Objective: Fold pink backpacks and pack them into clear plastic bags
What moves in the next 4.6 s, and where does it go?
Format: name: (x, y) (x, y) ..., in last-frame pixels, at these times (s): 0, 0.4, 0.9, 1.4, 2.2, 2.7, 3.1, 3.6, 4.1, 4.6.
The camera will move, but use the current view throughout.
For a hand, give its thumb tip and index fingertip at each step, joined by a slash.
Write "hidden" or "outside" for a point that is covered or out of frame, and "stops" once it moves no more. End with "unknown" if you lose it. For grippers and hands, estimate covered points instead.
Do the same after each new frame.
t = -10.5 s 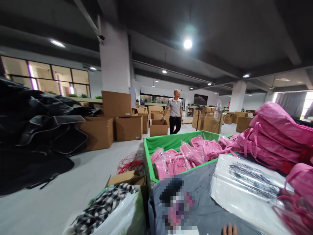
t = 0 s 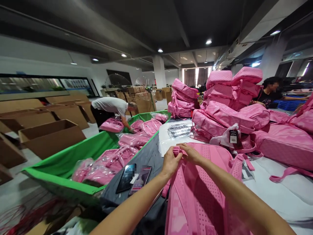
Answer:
pink camouflage backpack: (204, 193) (205, 192) (201, 185) (206, 191) (206, 176) (198, 165) (213, 173) (204, 180) (199, 185) (202, 166)
left hand: (180, 153)/(178, 150) (168, 149)/(168, 153) (167, 144)/(167, 150) (179, 139)/(175, 142) (214, 157)/(218, 153) (230, 161)/(226, 162) (228, 166)/(229, 157) unknown
right hand: (183, 155)/(174, 148) (171, 161)/(173, 162) (175, 156)/(172, 144) (192, 173)/(189, 175) (226, 149)/(229, 150) (222, 172)/(220, 172) (239, 166)/(241, 171) unknown

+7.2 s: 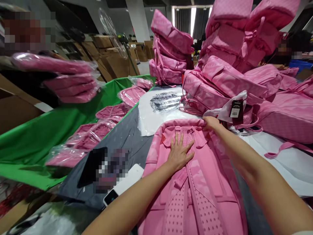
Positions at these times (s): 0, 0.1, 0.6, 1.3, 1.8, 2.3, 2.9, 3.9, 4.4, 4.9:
pink camouflage backpack: (191, 180) (190, 177) (196, 171) (191, 162) (194, 165) (200, 177) (199, 172) (188, 146) stops
clear printed plastic bag: (161, 108) (161, 108) (161, 108) (161, 108) (161, 108) (161, 108) (161, 108) (161, 108) (160, 107) (144, 88)
left hand: (193, 150)/(194, 138) (193, 149)/(193, 138) (190, 140)/(189, 131) (199, 211)/(192, 211) (192, 190)/(195, 170) (190, 218)/(197, 194) (120, 161)/(126, 150) (189, 154)/(188, 136) (191, 153)/(188, 137) (188, 150)/(187, 137)
right hand: (203, 129)/(203, 121) (203, 129)/(203, 122) (193, 167)/(189, 164) (192, 160)/(190, 163) (190, 223)/(189, 224) outside (181, 174)/(178, 171) (166, 119)/(169, 117) (168, 109)/(171, 111) (176, 78)/(183, 85)

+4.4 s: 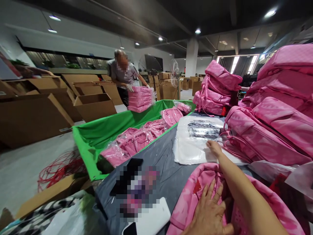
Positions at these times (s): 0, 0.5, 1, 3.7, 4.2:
pink camouflage backpack: (227, 204) (228, 204) outside stops
clear printed plastic bag: (202, 139) (213, 128) hidden hidden (254, 154)
left hand: (239, 230)/(236, 195) (235, 220)/(233, 195) outside (201, 138)/(190, 144) (199, 183)/(197, 177)
right hand: (206, 141)/(208, 144) (240, 122)/(245, 129) outside outside (269, 213)/(269, 217)

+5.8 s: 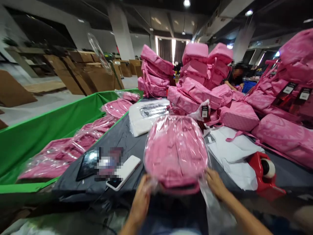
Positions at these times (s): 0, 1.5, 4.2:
pink camouflage backpack: (176, 151) (175, 141) (175, 141)
left hand: (150, 173)/(150, 171) (202, 190)/(209, 192) (123, 201)/(116, 206)
right hand: (205, 172)/(206, 178) (213, 211)/(209, 208) (229, 189)/(237, 203)

